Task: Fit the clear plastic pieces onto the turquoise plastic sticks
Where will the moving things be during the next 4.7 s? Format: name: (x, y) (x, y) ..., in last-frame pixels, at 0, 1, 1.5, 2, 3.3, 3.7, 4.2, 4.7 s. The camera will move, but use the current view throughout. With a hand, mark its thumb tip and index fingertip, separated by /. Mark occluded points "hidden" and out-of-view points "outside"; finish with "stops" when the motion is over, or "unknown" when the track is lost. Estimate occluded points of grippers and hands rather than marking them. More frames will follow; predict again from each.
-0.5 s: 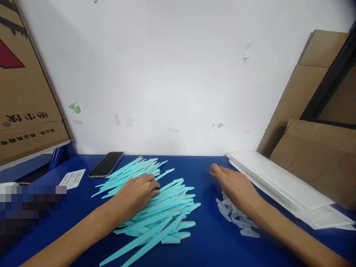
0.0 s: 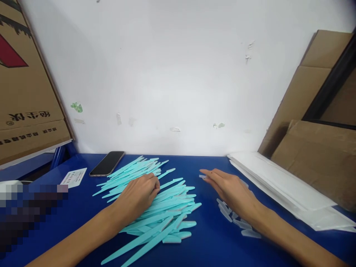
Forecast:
turquoise plastic stick: hidden (171, 183) (172, 182) (169, 182) (175, 203) hidden hidden hidden
clear plastic cap: (203, 177) (200, 174) (203, 177) (201, 177) (199, 193) (142, 159) hidden hidden
left hand: (156, 187)/(157, 191) (168, 181)/(166, 191) (168, 179)/(159, 193) (168, 180)/(157, 192) (177, 195)/(175, 214) (137, 166)/(138, 168) (163, 189)/(162, 187) (171, 216)/(168, 191)
right hand: (209, 179)/(200, 172) (210, 180)/(200, 170) (214, 181)/(203, 175) (215, 182)/(204, 180) (212, 192)/(203, 192) (210, 183)/(201, 179) (214, 179)/(213, 179) (218, 205)/(221, 201)

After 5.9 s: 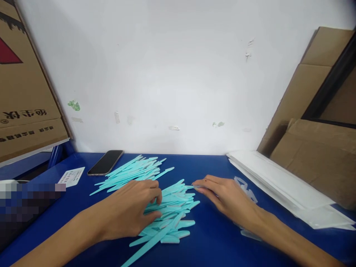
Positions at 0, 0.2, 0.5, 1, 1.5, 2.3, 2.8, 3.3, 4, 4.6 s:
turquoise plastic stick: hidden hidden (163, 194) (171, 196) (170, 194) (175, 212) hidden hidden hidden hidden
clear plastic cap: (196, 187) (195, 188) (196, 186) (193, 195) (194, 191) (185, 213) hidden hidden hidden hidden
turquoise plastic stick: (154, 240) (154, 240) (154, 240) (154, 240) (154, 240) (154, 240) (154, 240) (154, 240) (160, 212) (165, 193)
left hand: (160, 213)/(158, 210) (157, 211)/(155, 214) (161, 198)/(161, 201) (169, 198)/(170, 201) (166, 196)/(169, 197) (170, 217)/(179, 219) (154, 175)/(155, 177) (141, 168)/(141, 170) (165, 238)/(163, 235) (168, 192)/(162, 204)
right hand: (200, 188)/(192, 186) (199, 190)/(191, 186) (202, 190)/(192, 182) (199, 199)/(190, 191) (202, 196)/(192, 188) (196, 217)/(185, 208) (201, 186)/(196, 176) (215, 185)/(214, 183) (216, 193)/(216, 190) (207, 187)/(209, 189)

